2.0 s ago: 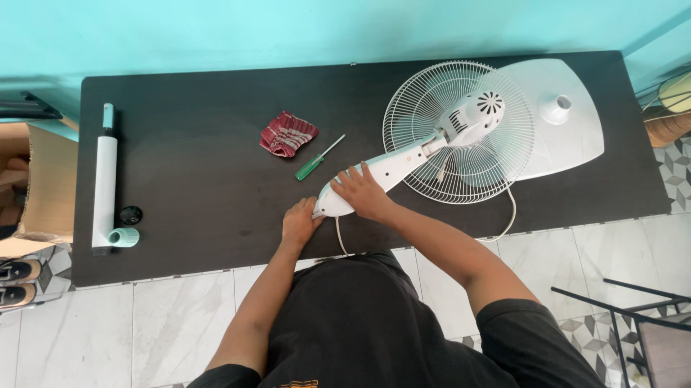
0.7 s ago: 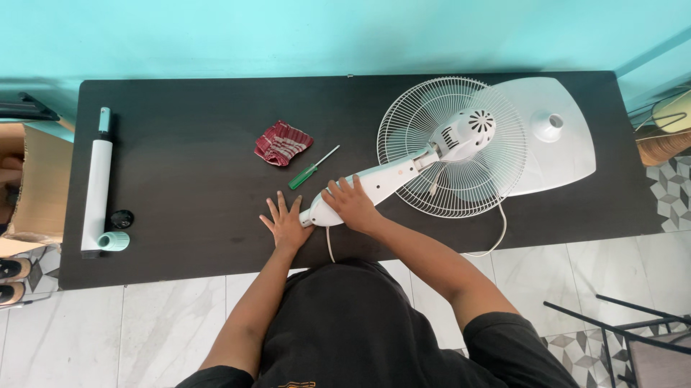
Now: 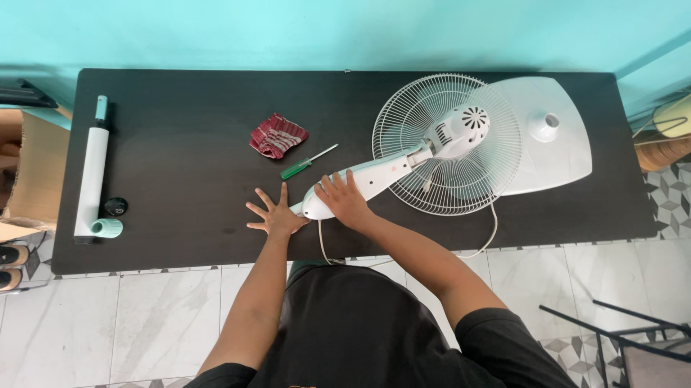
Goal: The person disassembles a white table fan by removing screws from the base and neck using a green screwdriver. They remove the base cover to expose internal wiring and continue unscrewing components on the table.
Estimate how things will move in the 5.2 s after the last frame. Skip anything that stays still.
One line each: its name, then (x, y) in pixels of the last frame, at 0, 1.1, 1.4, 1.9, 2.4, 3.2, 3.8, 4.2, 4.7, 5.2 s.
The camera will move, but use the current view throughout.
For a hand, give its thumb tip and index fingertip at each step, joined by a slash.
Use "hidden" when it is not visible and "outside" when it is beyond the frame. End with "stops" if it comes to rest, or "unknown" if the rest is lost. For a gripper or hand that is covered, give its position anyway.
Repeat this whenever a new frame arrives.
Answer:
right hand: (328, 198)/(318, 184) (325, 201)/(313, 183) (325, 202)/(310, 179) (370, 176)/(362, 161) (371, 176)/(363, 162) (369, 177)/(362, 163) (369, 173)/(359, 159) (375, 174)/(361, 161) (387, 187)/(370, 161) (380, 186)/(365, 154)

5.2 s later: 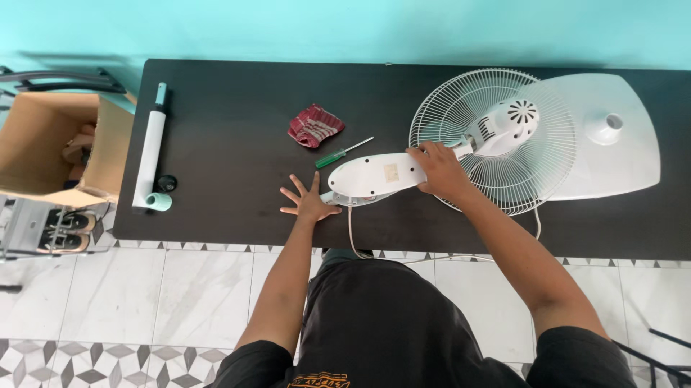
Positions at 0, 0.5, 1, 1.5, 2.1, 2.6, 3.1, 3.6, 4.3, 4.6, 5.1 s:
white plastic fan neck cover: (385, 172) (356, 157) (324, 168) (301, 154) (289, 152) (297, 160) (302, 170) (306, 165) (303, 166) (306, 167) (308, 173)
green-handled screwdriver: (342, 153) (342, 153) (342, 153) (351, 134) (352, 128) (347, 135) (353, 150) (355, 145) (326, 108) (310, 121) (284, 140)
left hand: (340, 214)/(315, 173) (320, 199)/(288, 162) (297, 200)/(290, 155) (275, 187)/(263, 148) (271, 186)/(255, 155) (269, 188)/(265, 157) (262, 177)/(262, 162) (264, 176)/(269, 172) (267, 178)/(269, 172) (268, 177)/(271, 172) (273, 181)/(276, 174)
right hand: (418, 184)/(406, 150) (391, 169)/(378, 134) (349, 183)/(333, 147) (373, 147)/(372, 126) (353, 140)/(346, 132) (343, 158)/(334, 145) (348, 166)/(347, 161) (353, 161)/(354, 156) (341, 124)/(339, 103) (332, 129)/(324, 116) (292, 154)/(299, 145)

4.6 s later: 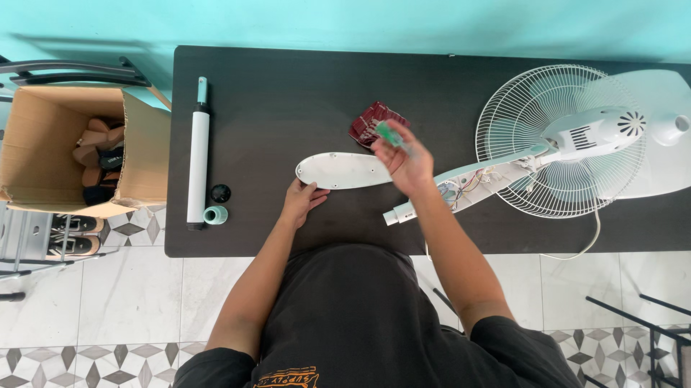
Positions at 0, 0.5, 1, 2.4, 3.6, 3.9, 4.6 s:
green-handled screwdriver: (401, 143) (368, 161) (367, 164) (367, 166) (358, 161) (358, 164) (370, 154)
right hand: (401, 141)/(391, 125) (354, 165)/(360, 155) (353, 165)/(356, 153) (355, 166)/(357, 154) (344, 168)/(346, 158) (345, 171)/(348, 160) (357, 160)/(363, 151)

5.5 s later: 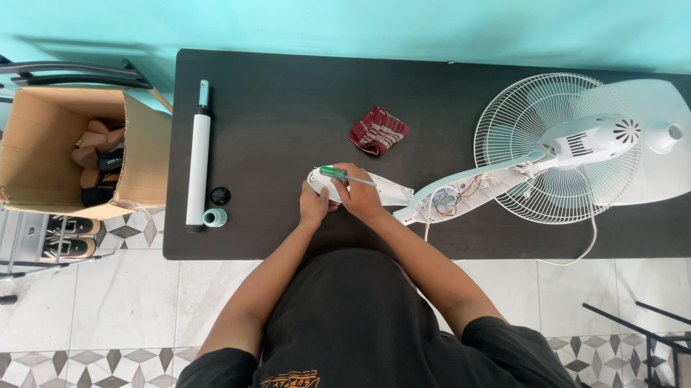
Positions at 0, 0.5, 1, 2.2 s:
green-handled screwdriver: (347, 176) (340, 177) (329, 176) (347, 176)

